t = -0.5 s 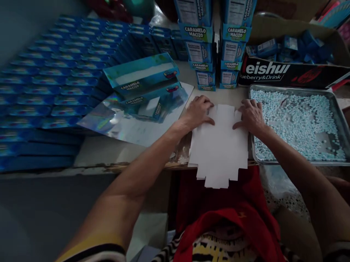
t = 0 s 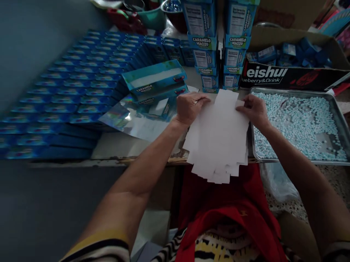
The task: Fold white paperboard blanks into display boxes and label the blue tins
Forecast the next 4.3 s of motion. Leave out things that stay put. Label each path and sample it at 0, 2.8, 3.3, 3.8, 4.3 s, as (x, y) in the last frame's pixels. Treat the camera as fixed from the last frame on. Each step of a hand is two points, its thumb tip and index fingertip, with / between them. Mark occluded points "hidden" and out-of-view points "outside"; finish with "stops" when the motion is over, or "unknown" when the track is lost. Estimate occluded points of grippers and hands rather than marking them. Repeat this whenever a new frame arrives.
white and blue paperboard box blank: (221, 132) (221, 157) (221, 163) (205, 148) (215, 143)
left hand: (208, 99)/(208, 101) (204, 130)/(204, 132) (203, 137)/(201, 125) (180, 124)/(176, 116) (194, 146)/(183, 140)
right hand: (237, 107)/(242, 104) (220, 128)/(216, 129) (201, 136)/(206, 131) (224, 134)/(229, 131) (206, 125)/(205, 118)

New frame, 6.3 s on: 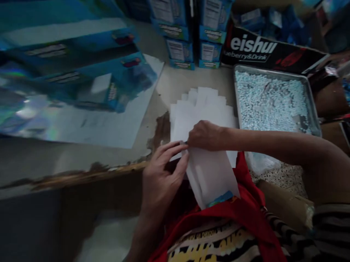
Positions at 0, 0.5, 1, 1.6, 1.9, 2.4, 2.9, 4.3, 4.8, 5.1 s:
white and blue paperboard box blank: (212, 173) (194, 146) (195, 151) (193, 142) (193, 141) (192, 153) (195, 135) hidden outside outside
white and blue paperboard box blank: (202, 111) (202, 111) (202, 111) (202, 111) (202, 111) (202, 111) (202, 111) (207, 144) (206, 141) (205, 137)
left hand: (189, 156)/(190, 146) (161, 162)/(149, 145) (194, 183)/(196, 180) (200, 161)/(198, 157) (202, 155)/(193, 159) (174, 153)/(196, 144) (201, 139)/(195, 145) unknown

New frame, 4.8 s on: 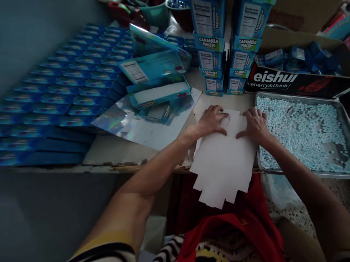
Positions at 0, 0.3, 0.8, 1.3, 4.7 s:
white and blue paperboard box blank: (223, 156) (223, 153) (219, 177) (223, 174) hidden
left hand: (226, 133)/(226, 115) (220, 121)/(216, 120) (198, 134)/(200, 129) (205, 157)/(203, 140) unknown
right hand: (236, 134)/(243, 118) (239, 118)/(241, 108) (242, 144)/(245, 131) (229, 145)/(227, 142) unknown

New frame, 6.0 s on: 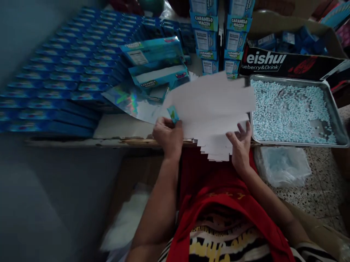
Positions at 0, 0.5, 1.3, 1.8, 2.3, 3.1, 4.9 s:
white and blue paperboard box blank: hidden (215, 128) (215, 114) (217, 132) (213, 148) (216, 145) (215, 153)
right hand: (232, 128)/(249, 119) (229, 119)/(229, 114) (219, 131)/(222, 133) (209, 107)/(210, 105) (222, 126)/(212, 121) (218, 124)/(216, 118) (198, 127)/(202, 129)

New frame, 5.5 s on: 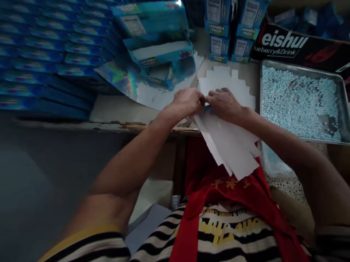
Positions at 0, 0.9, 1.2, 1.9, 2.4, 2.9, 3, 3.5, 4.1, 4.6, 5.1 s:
white and blue paperboard box blank: (229, 140) (230, 95) (223, 115) (219, 113) (220, 112) (220, 112) (219, 111) (219, 116) (222, 112) stops
left hand: (200, 110)/(203, 108) (205, 121)/(195, 121) (199, 95)/(198, 88) (220, 146)/(224, 144) (213, 141)/(216, 149) (215, 142)/(215, 148) (214, 142)/(213, 150) (221, 143)/(220, 148) (214, 111)/(219, 96) (214, 109)/(221, 95) (212, 102)/(219, 82)
right hand: (216, 105)/(210, 102) (257, 104)/(257, 101) (235, 95)/(235, 93) (236, 73)/(241, 78) (228, 147)/(228, 151) (223, 149)/(217, 153) (226, 146)/(223, 151) (225, 145)/(228, 145) (234, 144)/(230, 147) stops

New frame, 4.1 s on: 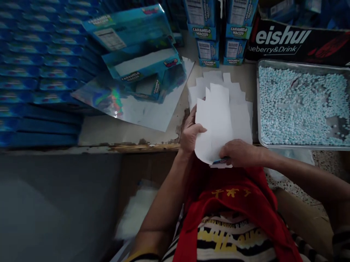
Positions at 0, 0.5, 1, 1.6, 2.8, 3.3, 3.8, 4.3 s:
white and blue paperboard box blank: (214, 125) (214, 125) (212, 126) (228, 137) (233, 142) (232, 147) stops
left hand: (204, 126)/(210, 108) (202, 126)/(210, 108) (198, 121)/(206, 95) (224, 125)/(223, 106) (216, 136)/(217, 119) (221, 135)/(222, 123) (220, 129)/(211, 121) (214, 123)/(213, 125)
right hand: (229, 160)/(226, 163) (227, 160)/(224, 163) (226, 161)/(225, 163) (219, 173)/(217, 171) (243, 121)/(243, 109) (237, 127)/(232, 128) (235, 126)/(229, 121) (236, 126)/(229, 117)

